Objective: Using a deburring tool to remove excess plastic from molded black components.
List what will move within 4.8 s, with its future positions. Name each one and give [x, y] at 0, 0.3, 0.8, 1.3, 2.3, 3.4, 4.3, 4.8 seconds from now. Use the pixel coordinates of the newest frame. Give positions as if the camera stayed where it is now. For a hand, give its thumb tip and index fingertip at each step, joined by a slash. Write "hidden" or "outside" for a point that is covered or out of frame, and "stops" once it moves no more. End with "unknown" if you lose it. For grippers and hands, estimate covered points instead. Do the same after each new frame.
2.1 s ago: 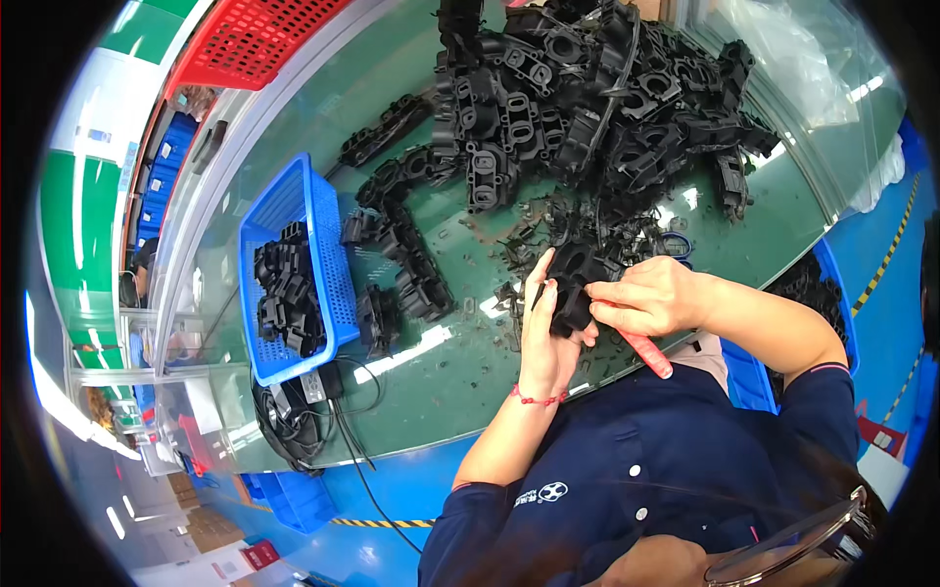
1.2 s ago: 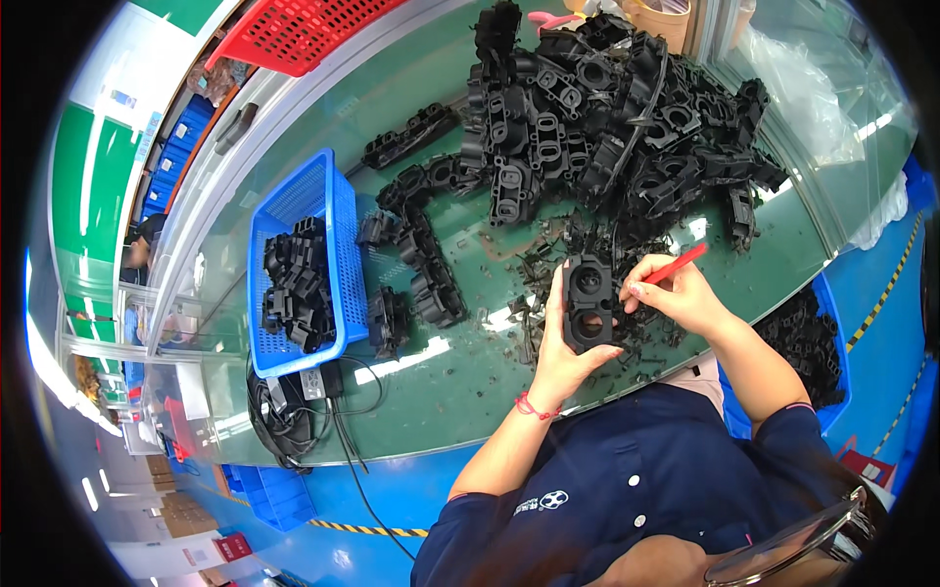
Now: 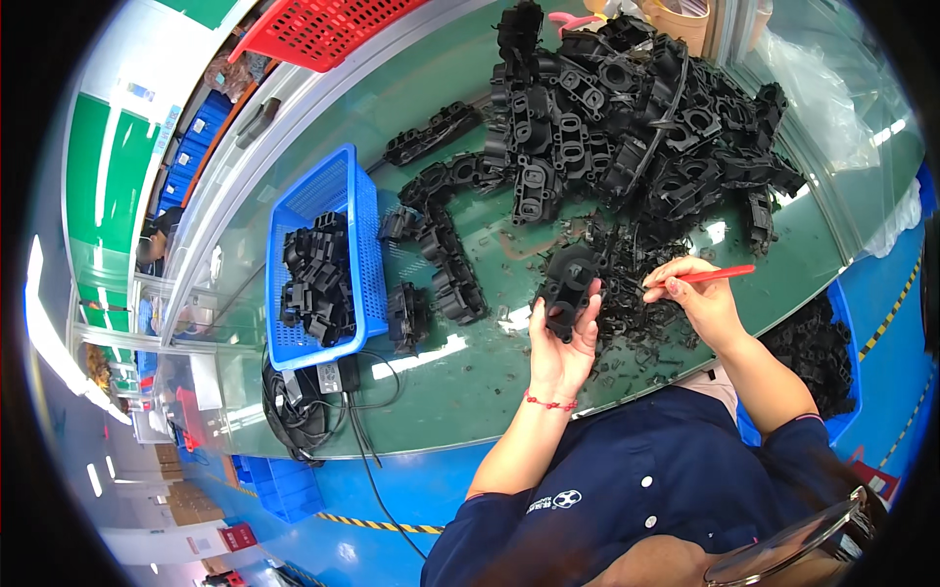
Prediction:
red deburring knife: [709, 274] [705, 278] [700, 280] [701, 282] [675, 298] [719, 295] [697, 297] [676, 320]
black molded two-port component: [568, 289] [553, 286] [531, 280] [526, 275] [335, 239] hidden hidden hidden
black molded two-port component with flash: [407, 316] [407, 316] [407, 316] [407, 316] hidden [427, 315] [636, 291] [618, 335]
left hand: [531, 299]/[570, 277] [518, 298]/[567, 277] [497, 296]/[542, 268] [499, 294]/[537, 272] [318, 282]/[356, 235] [442, 321]/[408, 303] [608, 319]/[593, 278] [579, 308]/[611, 285]
right hand: [669, 282]/[660, 279] [665, 285]/[656, 282] [666, 287]/[659, 286] [667, 289]/[661, 291] [631, 318]/[638, 319] [677, 308]/[668, 302] [662, 317]/[650, 311] [640, 326]/[635, 313]

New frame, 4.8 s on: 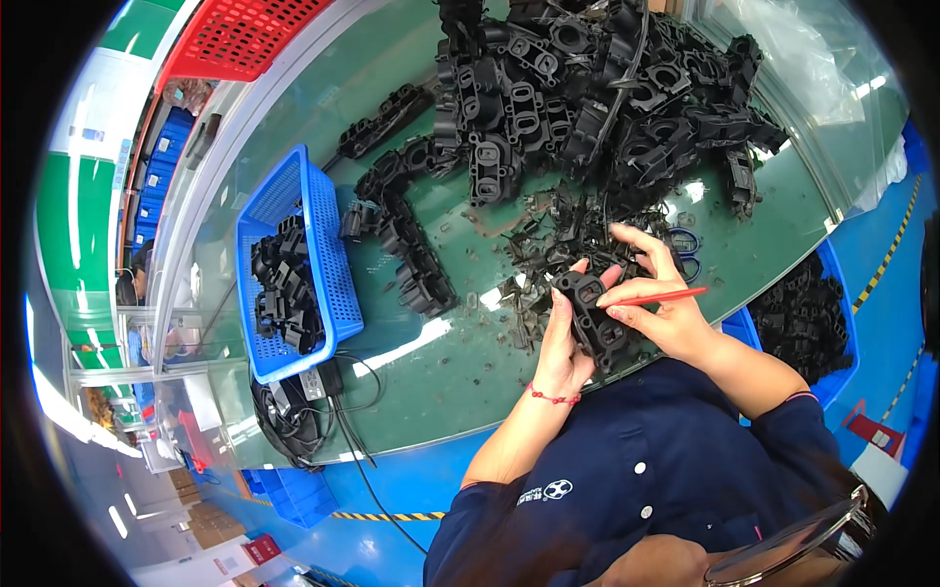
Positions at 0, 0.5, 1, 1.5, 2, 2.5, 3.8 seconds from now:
red deburring knife: [656, 296] [656, 276] [640, 344] [722, 213] [652, 278] [653, 341] [656, 289]
black molded two-port component with flash: [595, 316] [595, 323] [591, 320] [581, 310] [573, 297] [576, 290] [571, 307]
left hand: [549, 291]/[584, 261] [551, 293]/[589, 267] [550, 293]/[583, 267] [534, 284]/[571, 258] [524, 272]/[563, 243] [527, 274]/[562, 247] [523, 268]/[570, 244]
right hand: [617, 306]/[610, 292] [612, 305]/[604, 300] [603, 314]/[601, 309] [675, 205]/[666, 199] [610, 312]/[600, 311] [615, 306]/[609, 302] [620, 331]/[617, 325]

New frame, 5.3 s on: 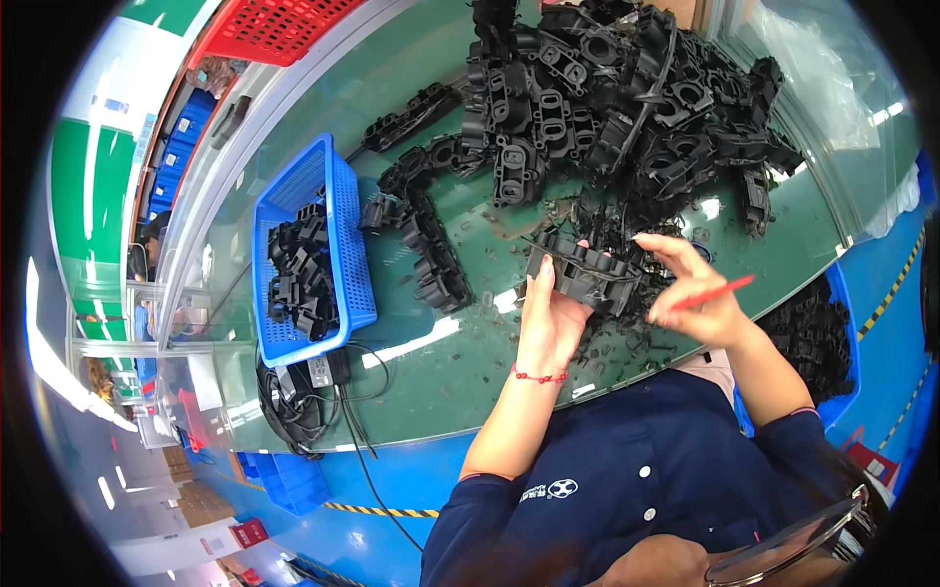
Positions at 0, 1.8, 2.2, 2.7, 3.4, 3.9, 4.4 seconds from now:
red deburring knife: [708, 293] [679, 304] [672, 359] [840, 215] [730, 244] [688, 257] [691, 253]
black molded two-port component with flash: [590, 276] [594, 302] [606, 313] [593, 294] [584, 294] [585, 307] [589, 305]
left hand: [540, 259]/[566, 240] [609, 323]/[574, 277] [588, 293]/[600, 276] [578, 318]/[550, 266] [558, 324]/[545, 277] [565, 337]/[551, 283] [569, 334]/[554, 277]
right hand: [659, 324]/[655, 315] [636, 315]/[631, 303] [634, 326]/[630, 312] [820, 186]/[810, 168] [702, 248]/[689, 245] [652, 274]/[638, 274] [656, 267]/[642, 266]

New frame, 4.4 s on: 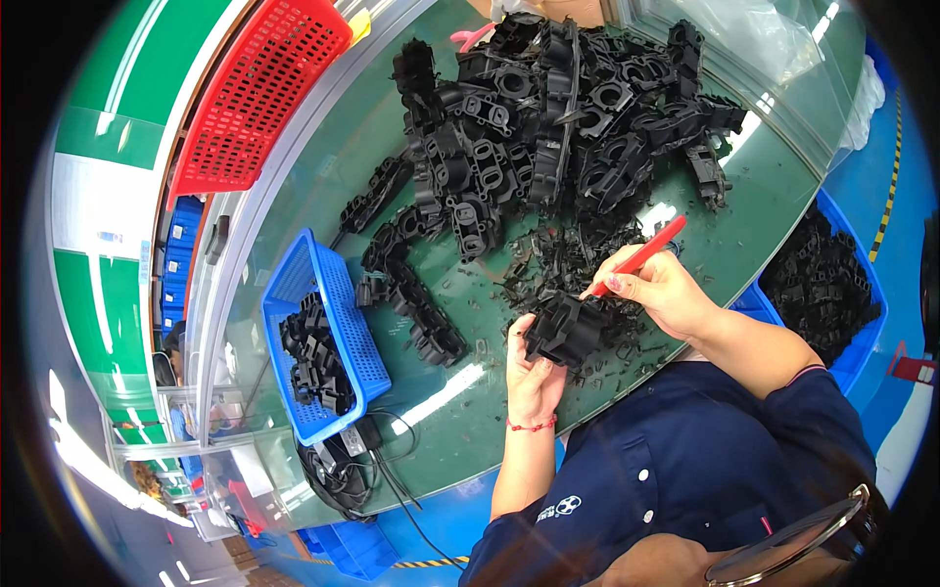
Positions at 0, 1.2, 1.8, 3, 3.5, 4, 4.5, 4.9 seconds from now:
red deburring knife: [640, 257] [733, 208] [647, 273] [688, 235] [642, 274] [637, 289] [629, 294] [629, 294]
left hand: [551, 363]/[529, 313] [539, 350]/[547, 299] [609, 350]/[557, 305] [592, 357]/[567, 308] [520, 322]/[563, 295] [524, 330]/[568, 302] [552, 336]/[570, 300] [551, 337]/[569, 301]
right hand: [609, 282]/[597, 284] [659, 213]/[653, 200] [611, 309]/[596, 306] [638, 245]/[626, 232] [610, 316]/[597, 312] [599, 321]/[586, 315] [592, 325]/[581, 322] [594, 325]/[583, 322]

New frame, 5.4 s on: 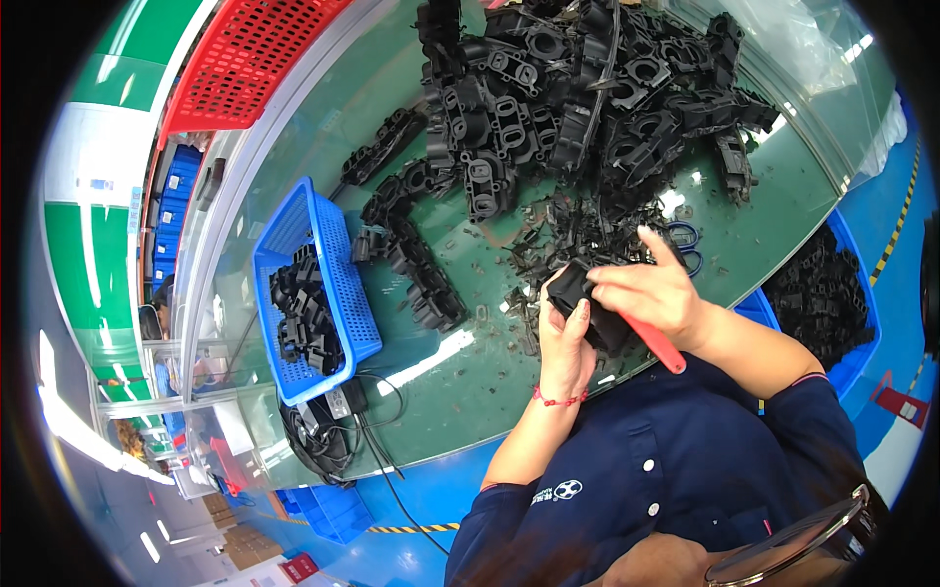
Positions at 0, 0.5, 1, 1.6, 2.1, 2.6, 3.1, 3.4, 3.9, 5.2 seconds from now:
red deburring knife: [651, 336] [683, 237] [650, 275] [679, 293] [673, 246] [664, 267] [668, 317] [680, 349] [674, 260] [671, 377]
black molded two-port component with flash: [590, 308] [563, 300] [558, 294] [567, 298] [567, 292] [594, 351] [588, 370] [597, 372] [588, 307] [621, 341]
left hand: [584, 303]/[571, 269] [531, 293]/[544, 259] [530, 287]/[543, 255] [559, 298]/[551, 258] [591, 312]/[555, 257] [573, 333]/[614, 290] [563, 334]/[629, 315] [579, 336]/[647, 326] [543, 274]/[599, 262] [617, 282]/[652, 286]
right hand: [616, 296]/[605, 288] [643, 254]/[631, 251] [610, 312]/[599, 308] [638, 255]/[629, 244] [631, 270]/[616, 269] [621, 312]/[606, 304] [617, 330]/[599, 324] [628, 308]/[618, 303] [627, 288]/[614, 278] [618, 342]/[615, 335]

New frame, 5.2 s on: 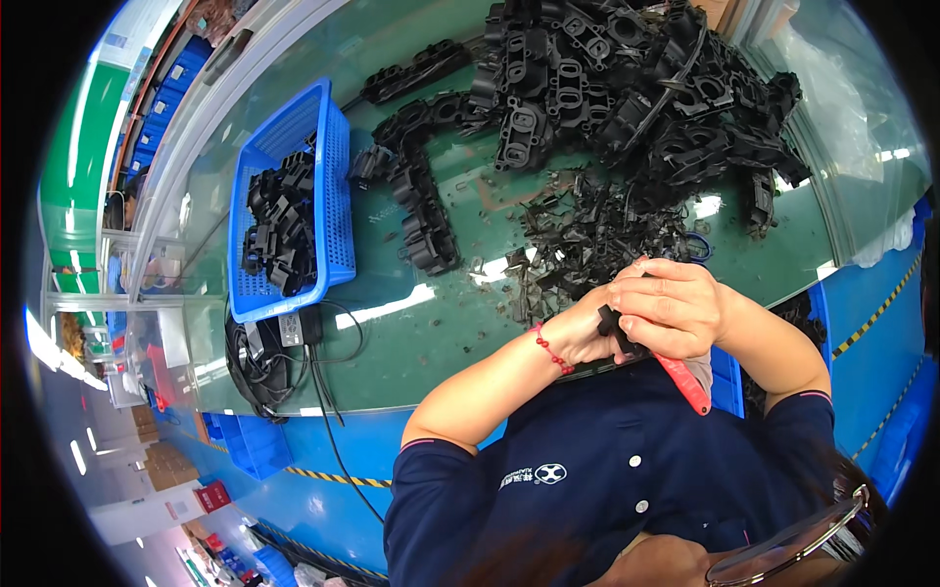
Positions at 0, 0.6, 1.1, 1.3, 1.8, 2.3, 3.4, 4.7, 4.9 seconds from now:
red deburring knife: [679, 374] [775, 237] [740, 239] [705, 261] [707, 249] [731, 236] [700, 286] [863, 212] [737, 236]
black molded two-port component with flash: [621, 330] [640, 319] [618, 282] [623, 291] [625, 278] [623, 267] [590, 247] [598, 265] [603, 262]
left hand: [634, 271]/[664, 285] [637, 271]/[670, 308] [581, 241]/[631, 245] [600, 265]/[634, 244] [542, 246]/[623, 240] [612, 293]/[620, 245] [618, 312]/[554, 220] [607, 313]/[559, 230] [614, 312]/[562, 222]
right hand: [632, 327]/[634, 319] [709, 193]/[708, 177] [685, 241]/[675, 232] [658, 282]/[645, 274] [657, 259]/[645, 255] [681, 243]/[665, 231] [647, 307]/[638, 294] [847, 204]/[837, 188] [702, 228]/[697, 214]

